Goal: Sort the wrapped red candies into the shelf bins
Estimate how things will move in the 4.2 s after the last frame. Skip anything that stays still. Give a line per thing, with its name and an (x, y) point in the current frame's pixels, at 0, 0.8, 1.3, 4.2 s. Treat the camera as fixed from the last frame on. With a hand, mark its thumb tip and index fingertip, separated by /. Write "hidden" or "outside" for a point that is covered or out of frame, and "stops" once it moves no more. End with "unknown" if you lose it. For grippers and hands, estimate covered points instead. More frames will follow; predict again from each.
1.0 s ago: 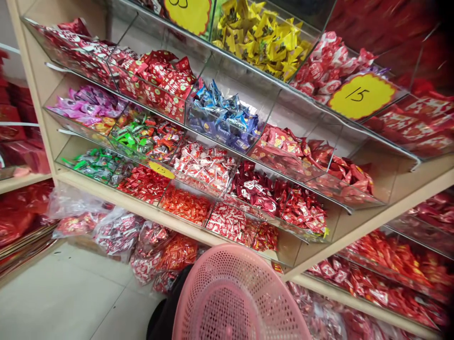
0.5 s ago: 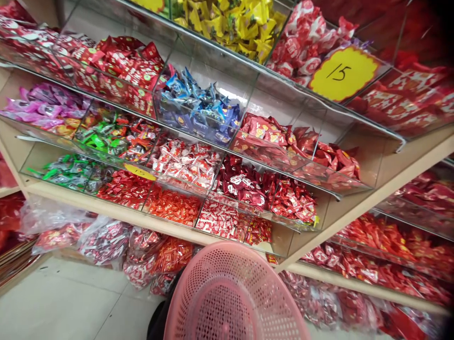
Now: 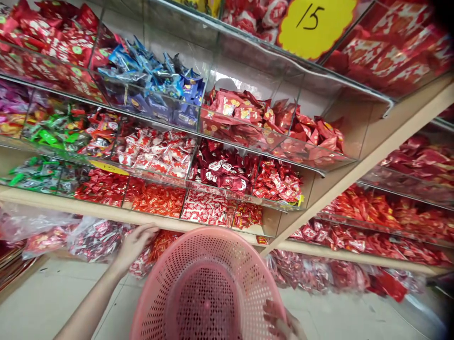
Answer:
pink plastic basket: (208, 291) (213, 280) (213, 280) (217, 267)
left hand: (151, 231)/(153, 228) (200, 235)/(196, 232) (201, 235)/(196, 231) (214, 207)/(219, 210)
right hand: (274, 314)/(266, 305) (237, 222)/(244, 213) (238, 217)/(240, 215) (243, 204)/(244, 201)

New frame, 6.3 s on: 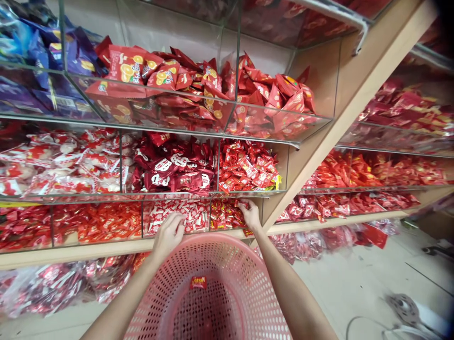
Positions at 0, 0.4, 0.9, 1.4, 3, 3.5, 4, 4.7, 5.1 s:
pink plastic basket: (206, 295) (208, 314) (205, 307) (200, 292) (187, 309) (182, 313) (179, 316) outside outside
red and yellow wrapped candy: (241, 205) (214, 264) (175, 301) stops
red and yellow wrapped candy: hidden hidden hidden (247, 234) (240, 235) (235, 239) (234, 243) (233, 254) (221, 282)
left hand: (182, 225)/(188, 222) (188, 262)/(193, 257) (177, 260)/(183, 246) (173, 265)/(178, 251) (150, 280)/(154, 267) (144, 284)/(148, 269) (142, 286)/(145, 271) (195, 279)/(199, 269) (219, 290)/(222, 290)
right hand: (240, 202)/(241, 200) (214, 261)/(214, 257) (251, 235)/(246, 232) (250, 238)/(246, 229) (248, 233)/(255, 242) (234, 233)/(238, 245) unknown

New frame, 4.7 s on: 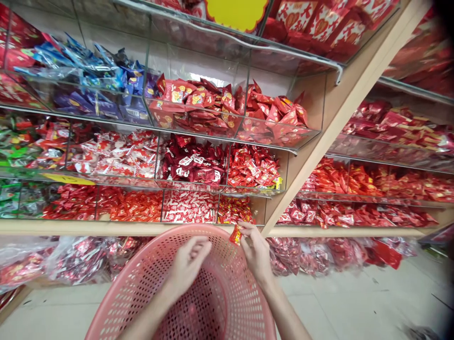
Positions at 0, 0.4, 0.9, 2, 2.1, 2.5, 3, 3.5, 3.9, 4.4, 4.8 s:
pink plastic basket: (186, 288) (186, 288) (186, 288) (188, 293) (178, 291) (184, 285) (193, 276) (199, 277) (198, 269) (200, 272) (206, 287)
red and yellow wrapped candy: (236, 235) (226, 249) (222, 257) (259, 244) (259, 250) (242, 234) (240, 228) stops
red and yellow wrapped candy: hidden hidden hidden hidden hidden hidden hidden hidden hidden (248, 206) (210, 251)
left hand: (205, 247)/(208, 243) (224, 254)/(226, 257) (221, 262)/(223, 266) (128, 278)/(136, 262) (112, 278)/(119, 259) unknown
right hand: (242, 237)/(240, 235) (234, 249)/(230, 235) (225, 260)/(225, 259) (258, 250)/(258, 245) (259, 253)/(260, 248) (245, 235)/(251, 237) (242, 227)/(246, 237) (250, 216)/(252, 221) (244, 213)/(242, 211) (250, 205)/(250, 205) (213, 252)/(213, 252)

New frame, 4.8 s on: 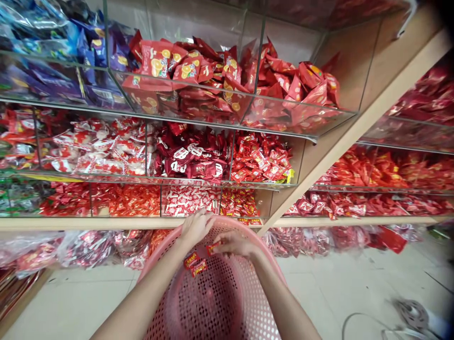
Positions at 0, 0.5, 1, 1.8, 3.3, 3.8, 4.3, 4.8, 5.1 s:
pink plastic basket: (209, 283) (212, 283) (214, 280) (213, 268) (213, 284) (215, 283) (217, 279) (215, 272) (215, 266)
red and yellow wrapped candy: (212, 248) (203, 249) (205, 248) (206, 258) stops
left hand: (215, 218)/(215, 215) (213, 218)/(213, 215) (212, 216)/(213, 214) (205, 229)/(212, 216) (210, 226)/(215, 216) (209, 227)/(214, 217) (210, 226)/(214, 217) (205, 226)/(214, 216) (205, 225)/(214, 216)
right hand: (215, 250)/(215, 248) (200, 251)/(204, 251) (208, 272)/(208, 266) (243, 212)/(247, 210) (214, 264)/(211, 265) (205, 284)/(200, 266) (192, 287)/(192, 269) (245, 206)/(245, 202) (248, 205)/(248, 205)

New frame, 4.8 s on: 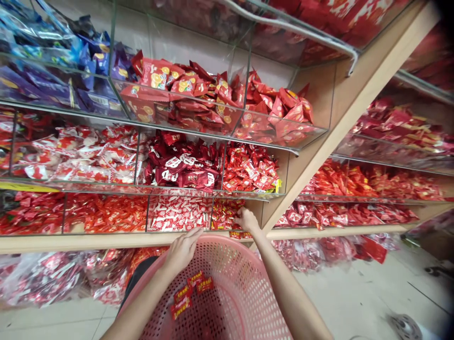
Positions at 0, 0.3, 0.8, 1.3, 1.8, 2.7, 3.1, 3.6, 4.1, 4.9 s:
pink plastic basket: (206, 295) (206, 287) (210, 303) (207, 310) (208, 308) (206, 298) (207, 301) (205, 310) (209, 310) (207, 299)
red and yellow wrapped candy: hidden hidden (220, 249) (195, 281) (195, 282) stops
red and yellow wrapped candy: hidden hidden hidden hidden hidden hidden (227, 229) (198, 275) (181, 287) (183, 283)
right hand: (237, 219)/(237, 215) (240, 218)/(240, 218) (222, 249)/(217, 248) (200, 281)/(195, 280) (200, 282)/(201, 277) (244, 218)/(244, 213) (230, 226)/(230, 221) (194, 275)/(198, 271) (184, 284)/(185, 282) (232, 214)/(233, 207)

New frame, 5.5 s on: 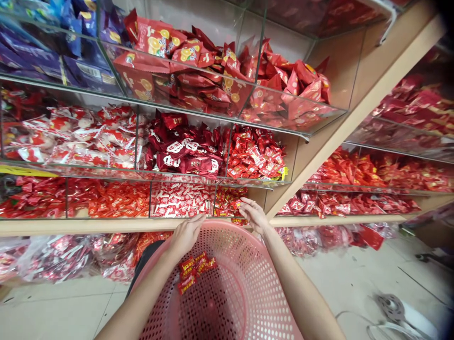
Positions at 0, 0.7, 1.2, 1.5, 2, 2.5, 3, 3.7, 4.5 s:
red and yellow wrapped candy: (239, 205) (206, 251) (202, 251) (197, 257) (195, 259) (201, 257) (201, 261) stops
right hand: (241, 204)/(242, 200) (208, 252)/(206, 242) (197, 255)/(200, 247) (201, 253)/(200, 250) (201, 271)/(199, 264) (200, 259)/(203, 253) (224, 215)/(221, 211) (226, 212)/(223, 210) (215, 254)/(212, 255)

